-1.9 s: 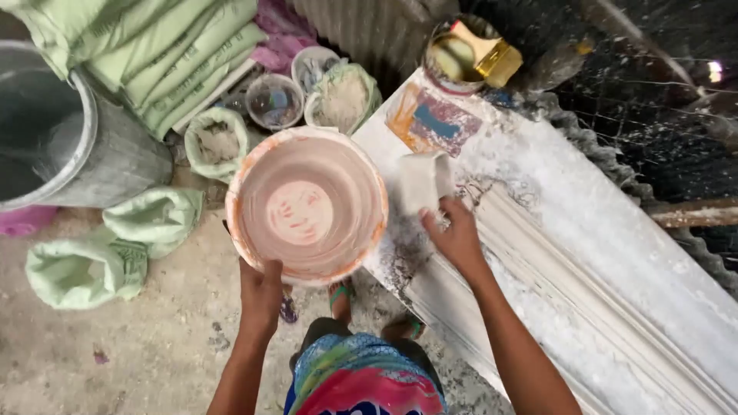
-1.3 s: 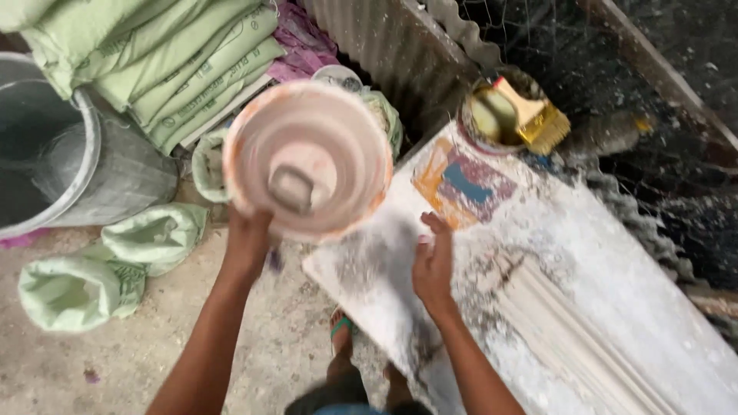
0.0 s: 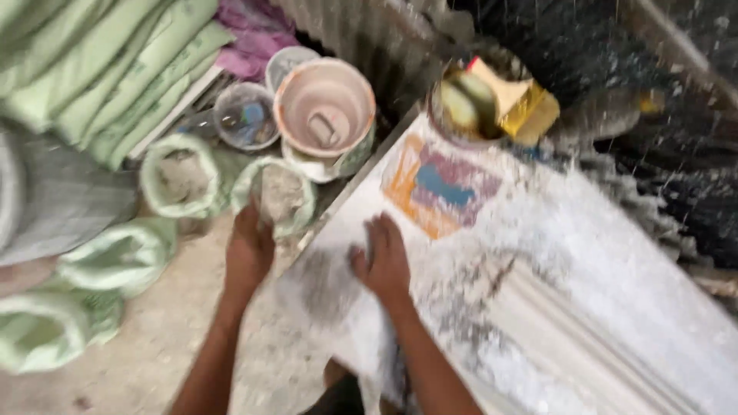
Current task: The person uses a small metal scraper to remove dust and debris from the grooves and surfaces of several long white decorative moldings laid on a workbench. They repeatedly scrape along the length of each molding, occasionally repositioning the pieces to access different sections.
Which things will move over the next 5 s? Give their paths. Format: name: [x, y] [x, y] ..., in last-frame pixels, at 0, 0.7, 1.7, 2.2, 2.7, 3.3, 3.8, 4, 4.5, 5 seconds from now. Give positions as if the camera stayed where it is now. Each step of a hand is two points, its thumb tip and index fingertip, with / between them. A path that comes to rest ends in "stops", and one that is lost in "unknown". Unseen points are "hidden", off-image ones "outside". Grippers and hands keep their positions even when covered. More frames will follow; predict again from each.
metal scraper with purple handle: [258, 210] [365, 405] [410, 411] [412, 390] [418, 407] [436, 378] [449, 373] [445, 396] [482, 329] [495, 325]
left hand: [266, 222]/[255, 198] outside/[357, 396] outside/[398, 414] outside/[405, 388] outside/[410, 410] [437, 403]/[427, 387] [446, 401]/[439, 357] outside/[438, 391] [474, 346]/[480, 329] [482, 350]/[494, 328]
right hand: [359, 248]/[368, 221] [414, 405]/[422, 381] [445, 397]/[453, 395] [455, 393]/[454, 383] [452, 398]/[455, 407] [469, 408]/outside [474, 411]/outside [493, 393]/[485, 382] [472, 283]/[480, 275] [531, 277]/[512, 289]

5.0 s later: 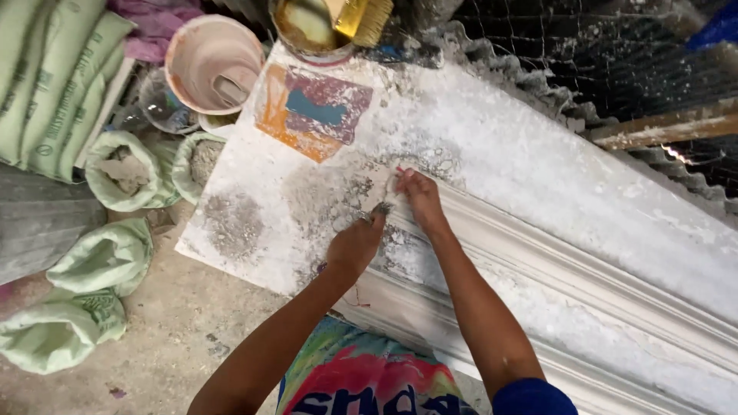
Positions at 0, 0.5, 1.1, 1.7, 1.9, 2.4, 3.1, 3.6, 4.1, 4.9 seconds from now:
metal scraper with purple handle: [374, 218] [383, 203] [383, 205] [392, 193] [380, 215] [389, 179] [395, 151] [467, 218] [483, 206] [477, 188]
left hand: [365, 242]/[374, 221] [376, 231]/[378, 219] [365, 234]/[374, 208] [385, 217]/[388, 201] [387, 214]/[387, 210] [389, 189]/[397, 172] [404, 165]/[397, 140] [440, 231]/[452, 209] [449, 208]/[455, 207] [458, 210]/[442, 181]
right hand: [409, 170]/[396, 186] [411, 176]/[420, 187] [412, 184]/[417, 191] [423, 189]/[428, 202] [424, 192]/[426, 200] [424, 194]/[427, 204] [440, 201]/[431, 197] [478, 235]/[469, 216] [496, 215]/[480, 202] [490, 214]/[491, 195]

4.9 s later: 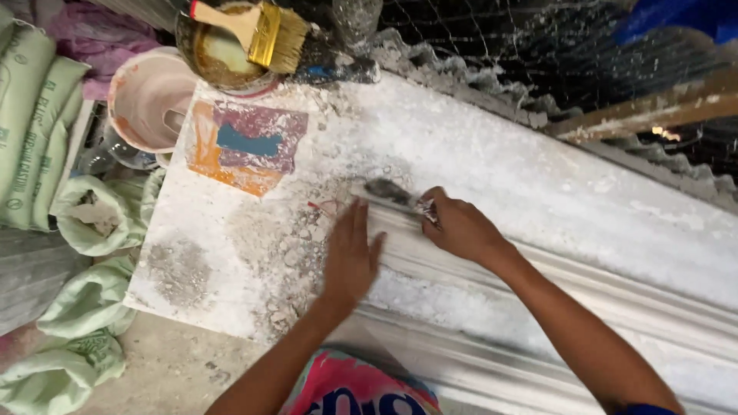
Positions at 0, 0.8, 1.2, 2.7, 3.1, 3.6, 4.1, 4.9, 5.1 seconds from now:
metal scraper with purple handle: [409, 202] [376, 203] [515, 248] outside outside outside outside outside outside
left hand: [383, 232]/[365, 202] [372, 209]/[383, 206] [510, 250]/[524, 247] outside outside outside outside outside outside
right hand: [424, 229]/[426, 207] [555, 301]/[589, 297] [558, 306]/[595, 301] outside outside outside outside outside outside

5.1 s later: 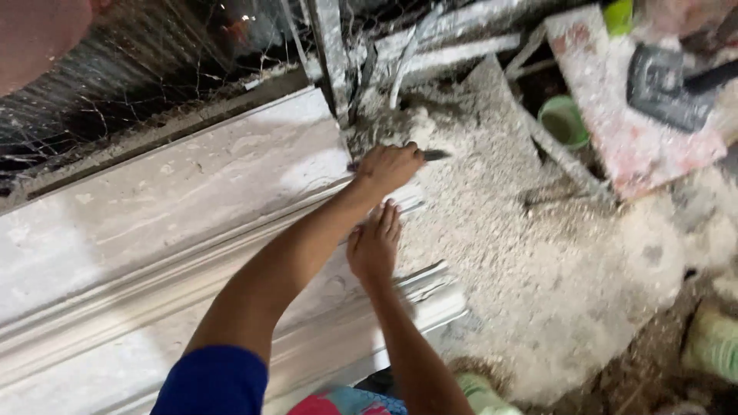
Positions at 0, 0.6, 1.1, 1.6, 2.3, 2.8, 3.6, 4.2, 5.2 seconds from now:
metal scraper with purple handle: [409, 158] [442, 231] [471, 230] [472, 231] [466, 214] [455, 192] [465, 192] [446, 190] [357, 305]
left hand: [407, 163]/[407, 166] [393, 225]/[393, 233] [339, 191]/[333, 185] [340, 190]/[334, 182] [341, 190]/[335, 182] [342, 189]/[335, 181] [341, 187]/[335, 181] [342, 188]/[336, 181] [371, 327]/[373, 323]
right hand: [356, 229]/[380, 202] [456, 258]/[448, 234] [476, 244]/[472, 229] [478, 242]/[475, 229] [468, 224]/[465, 212] [457, 202]/[454, 193] [472, 201]/[466, 193] [451, 198]/[447, 190] [375, 384]/[370, 326]

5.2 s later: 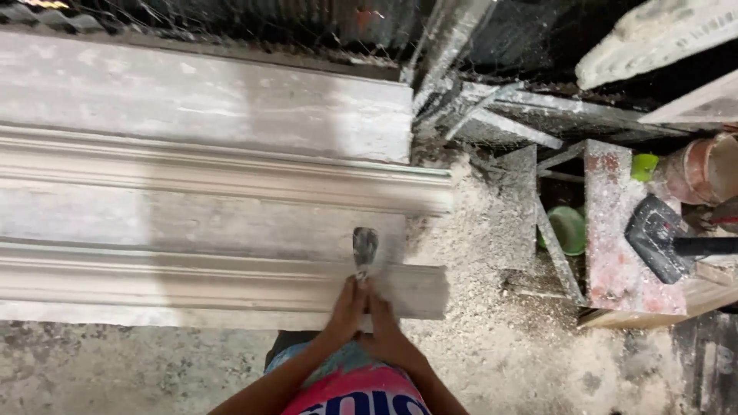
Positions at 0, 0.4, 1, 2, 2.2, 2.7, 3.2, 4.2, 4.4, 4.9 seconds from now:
metal scraper with purple handle: [363, 261] [296, 242] [453, 324] [472, 344] [474, 337] [469, 331] [470, 308] [400, 278] [318, 236] [251, 196]
left hand: [366, 284]/[367, 284] [285, 265]/[289, 253] [373, 270]/[370, 258] [371, 270]/[372, 254] [371, 272]/[374, 255] [371, 271]/[373, 253] [373, 271]/[374, 255] [375, 286]/[388, 279] [311, 265]/[314, 264] [231, 207]/[245, 203]
right hand: [350, 328]/[365, 283] [356, 297]/[364, 269] [451, 351]/[452, 344] [477, 357]/[472, 349] [478, 350]/[474, 341] [478, 344]/[473, 337] [473, 324]/[471, 317] [418, 312]/[413, 294] [344, 311]/[357, 284] [426, 277]/[453, 279]

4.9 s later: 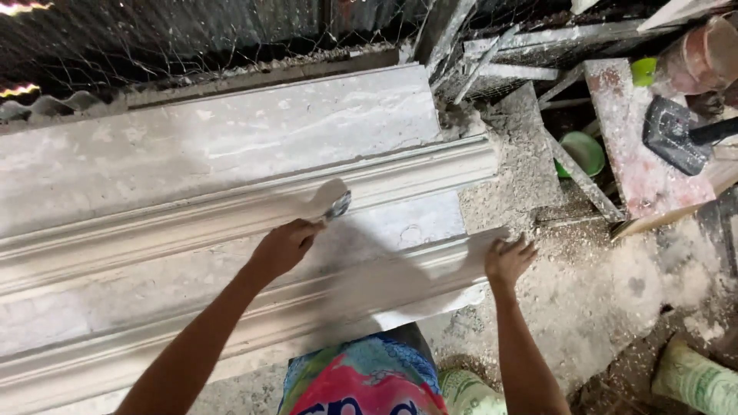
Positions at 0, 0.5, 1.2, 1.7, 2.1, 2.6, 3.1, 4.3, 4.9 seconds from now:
metal scraper with purple handle: [326, 217] [337, 210] [399, 192] [432, 190] [452, 184] [456, 178] [431, 196] outside outside
left hand: [313, 234]/[322, 226] [326, 232]/[333, 224] [385, 218]/[390, 209] [422, 210]/[426, 202] [442, 201]/[447, 195] [457, 196]/[450, 194] [415, 220]/[428, 199] outside outside
right hand: [496, 239]/[521, 232] [508, 235]/[526, 234] [507, 234]/[521, 231] [502, 237]/[514, 229] [500, 238]/[512, 231] [500, 237]/[510, 230] [499, 238]/[510, 228] outside outside

